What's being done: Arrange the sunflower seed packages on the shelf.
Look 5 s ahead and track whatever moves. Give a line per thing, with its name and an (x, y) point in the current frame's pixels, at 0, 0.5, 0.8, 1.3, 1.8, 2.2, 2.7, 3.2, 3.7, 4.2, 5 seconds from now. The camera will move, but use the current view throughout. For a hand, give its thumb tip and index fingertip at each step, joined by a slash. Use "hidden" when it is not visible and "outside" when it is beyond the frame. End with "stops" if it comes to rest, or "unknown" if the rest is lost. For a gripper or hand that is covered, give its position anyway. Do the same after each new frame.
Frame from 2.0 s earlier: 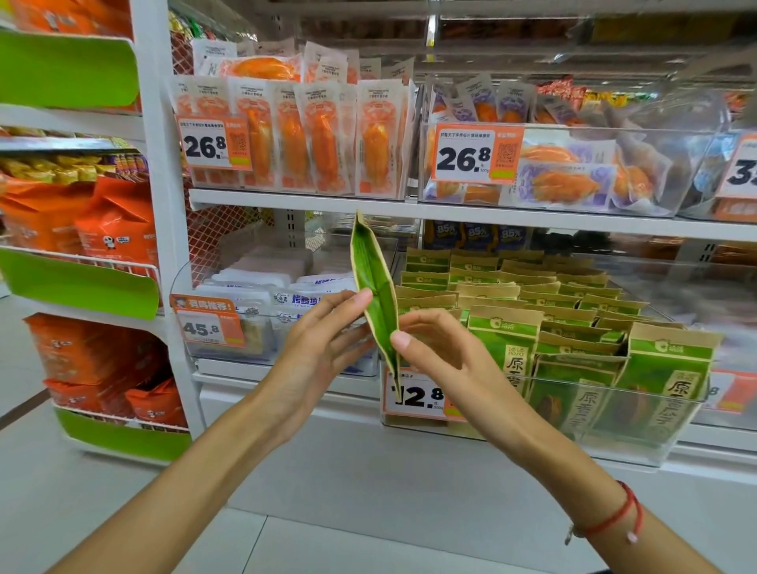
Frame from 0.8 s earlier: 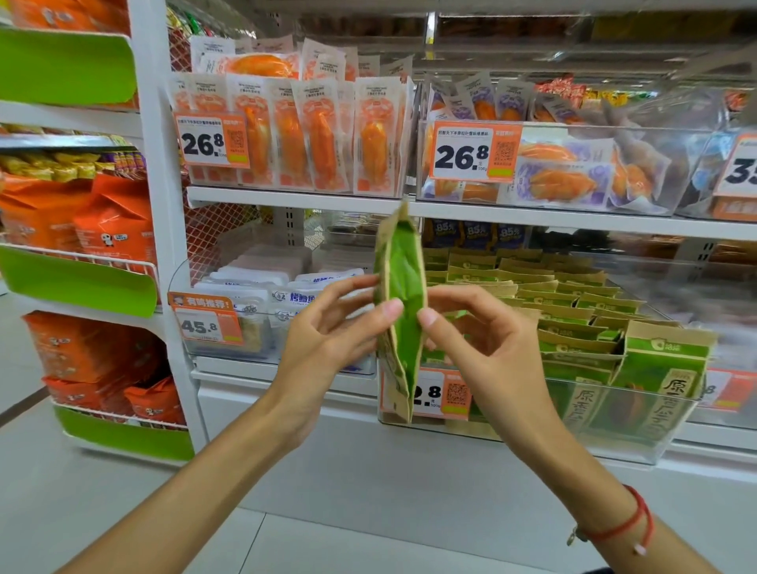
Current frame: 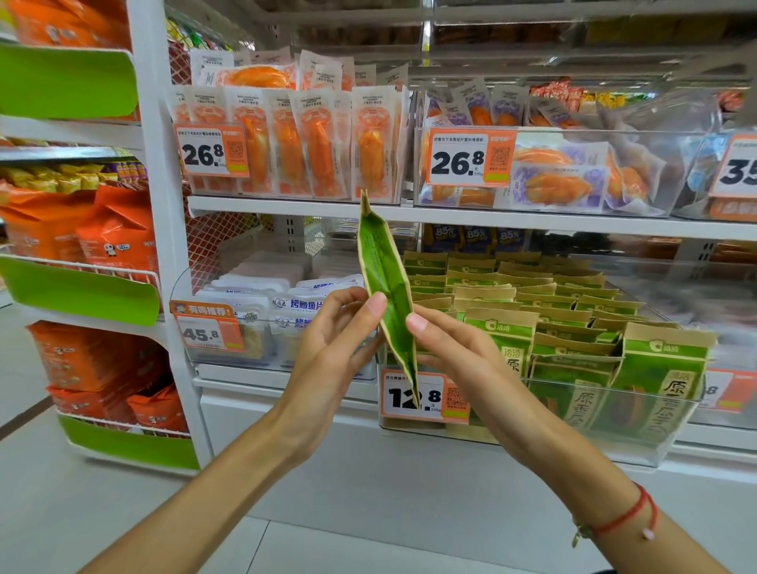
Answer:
green sunflower seed packet: (388, 293) (393, 310) (399, 323) (398, 356) (403, 363) (364, 317) (383, 313) (363, 217) (425, 266) (420, 288) (421, 290)
left hand: (380, 306)/(387, 295) (368, 305)/(382, 293) (383, 313)/(383, 298) (409, 354)/(389, 296) (410, 355)/(392, 310) (386, 302)/(332, 278) (352, 314)/(347, 269) (334, 219)/(328, 183) (414, 248)/(430, 235) (421, 274)/(421, 270) (424, 257)/(423, 252)
right hand: (403, 322)/(386, 296) (414, 319)/(434, 282) (406, 335)/(410, 293) (418, 313)/(402, 299) (420, 317)/(402, 304) (388, 348)/(380, 308) (435, 323)/(422, 300) (480, 300)/(486, 280) (491, 305)/(482, 278) stops

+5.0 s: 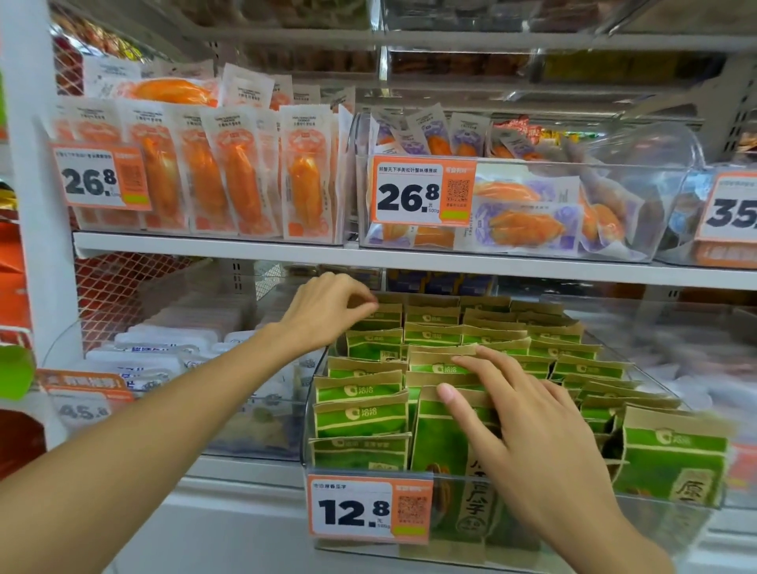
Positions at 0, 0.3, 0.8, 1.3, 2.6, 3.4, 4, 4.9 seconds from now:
green sunflower seed packet: (377, 323) (376, 324) (356, 288) (301, 261) (350, 526) (300, 427) (305, 447) (286, 512)
left hand: (376, 304)/(376, 298) (366, 321)/(365, 307) (323, 258)/(331, 247) (203, 171)/(175, 129) (334, 498)/(339, 458) (267, 433)/(281, 393) (271, 437)/(278, 397) (312, 461)/(318, 413)
right hand: (451, 391)/(440, 347) (450, 390)/(442, 347) (446, 381)/(446, 353) (349, 440)/(367, 288) (397, 384)/(387, 388) (340, 445)/(337, 429) (334, 445)/(354, 385) (301, 453)/(303, 403)

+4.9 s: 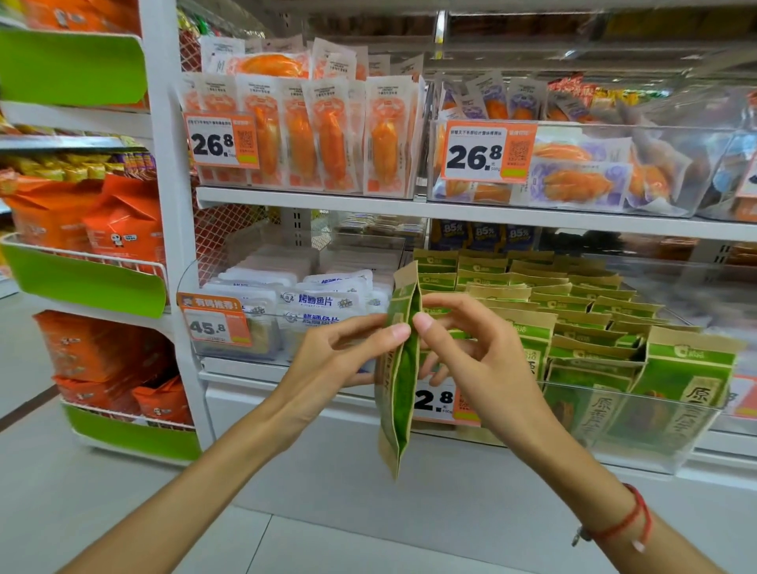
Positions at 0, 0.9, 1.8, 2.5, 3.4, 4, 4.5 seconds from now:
green sunflower seed packet: (400, 367) (366, 311) (395, 301) (384, 308) (388, 307) (408, 353) (367, 306)
left hand: (420, 333)/(413, 314) (357, 291)/(368, 289) (373, 306)/(374, 278) (355, 304)/(362, 283) (413, 311)/(382, 282) (406, 347)/(399, 301) (365, 307)/(335, 267)
right hand: (419, 322)/(410, 300) (396, 363)/(381, 322) (391, 345)/(425, 280) (415, 335)/(421, 289) (389, 357)/(403, 299) (422, 316)/(404, 296) (401, 355)/(389, 318)

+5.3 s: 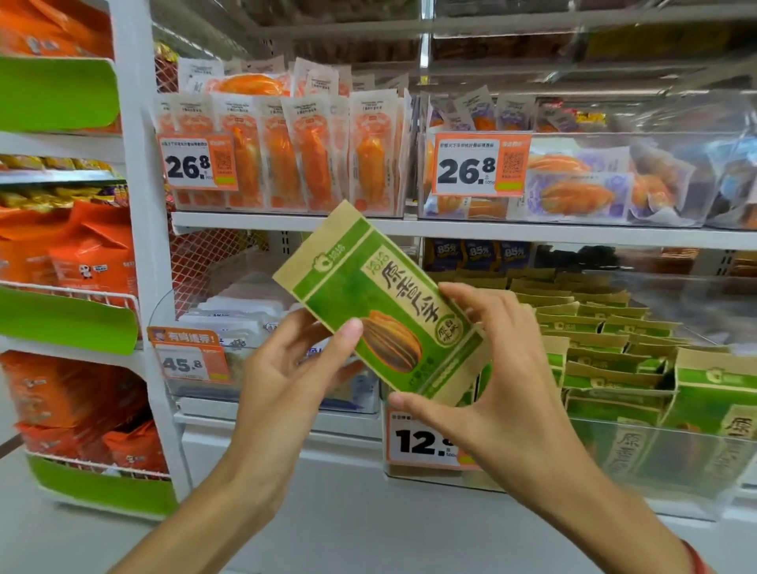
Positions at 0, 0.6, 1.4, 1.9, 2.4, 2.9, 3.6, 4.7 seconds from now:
green sunflower seed packet: (388, 310) (422, 298) (429, 303) (432, 303) (425, 302) hidden hidden hidden
green sunflower seed packet: hidden hidden hidden hidden (426, 289) (417, 235) (383, 303) (389, 360)
left hand: (362, 334)/(362, 298) (378, 326)/(380, 274) (431, 286)/(433, 285) (440, 294)/(430, 303) (408, 282)/(410, 282) (375, 193)/(383, 185) (337, 274)/(339, 259) (388, 330)/(384, 302)
right hand: (391, 395)/(431, 285) (467, 319)/(465, 271) (536, 308)/(502, 290) (527, 303)/(501, 290) (521, 301)/(504, 298) (467, 294)/(496, 241) (399, 312)/(396, 296) (405, 308)/(390, 285)

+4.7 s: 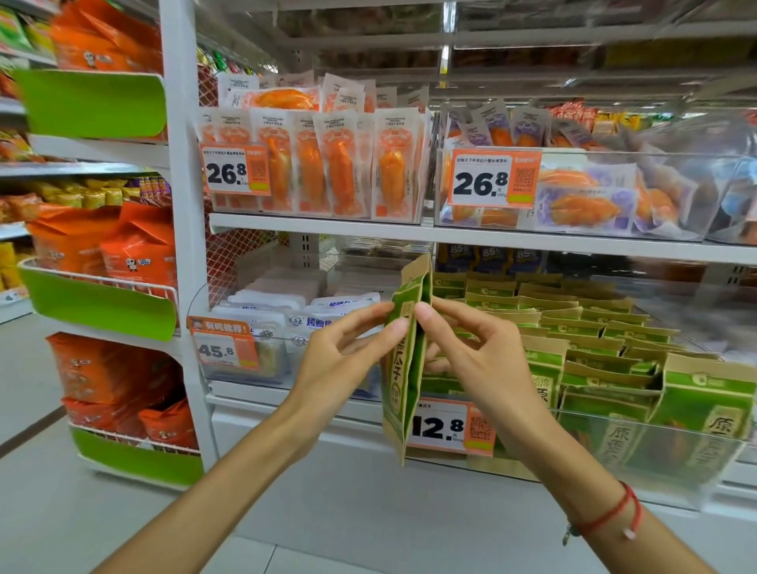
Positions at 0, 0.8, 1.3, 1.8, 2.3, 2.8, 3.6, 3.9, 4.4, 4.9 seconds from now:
green sunflower seed packet: (406, 355) (390, 344) (381, 320) (399, 316) (406, 299) (423, 307) (418, 265) (436, 281) (438, 257) (457, 281)
left hand: (406, 330)/(402, 304) (400, 338)/(377, 296) (390, 316)/(360, 282) (366, 295)/(364, 282) (387, 277)/(397, 261) (400, 292)/(373, 248) (369, 255)/(386, 252) (358, 245)/(406, 275) (376, 265)/(383, 236) (406, 284)/(435, 276)
right hand: (422, 312)/(408, 291) (395, 361)/(389, 303) (391, 351)/(391, 289) (421, 328)/(425, 288) (401, 329)/(412, 265) (441, 300)/(396, 289) (441, 299)/(457, 259) (465, 311)/(460, 269) (479, 320)/(492, 298) (488, 329)/(488, 316)

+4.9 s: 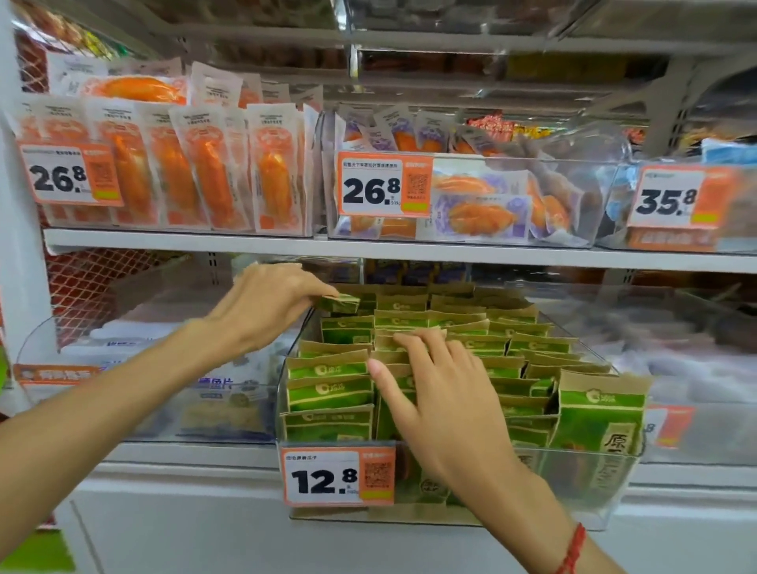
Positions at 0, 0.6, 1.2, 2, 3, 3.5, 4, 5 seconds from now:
green sunflower seed packet: (338, 304) (361, 308) (351, 305) (351, 305) hidden hidden hidden hidden
green sunflower seed packet: hidden hidden (355, 292) (315, 263) (309, 384) (328, 416) (277, 365) (265, 369)
left hand: (302, 304)/(333, 295) (356, 313)/(365, 303) (348, 303)/(350, 292) (289, 252)/(290, 239) (267, 366)/(277, 340) (284, 398)/(300, 367) (246, 361)/(243, 342) (252, 344)/(287, 329)
right hand: (373, 360)/(387, 338) (372, 351)/(385, 339) (371, 349)/(386, 340) (373, 351)/(388, 334) (336, 341)/(335, 325) (347, 346)/(349, 336) (288, 413)/(319, 329) (255, 426)/(272, 364)

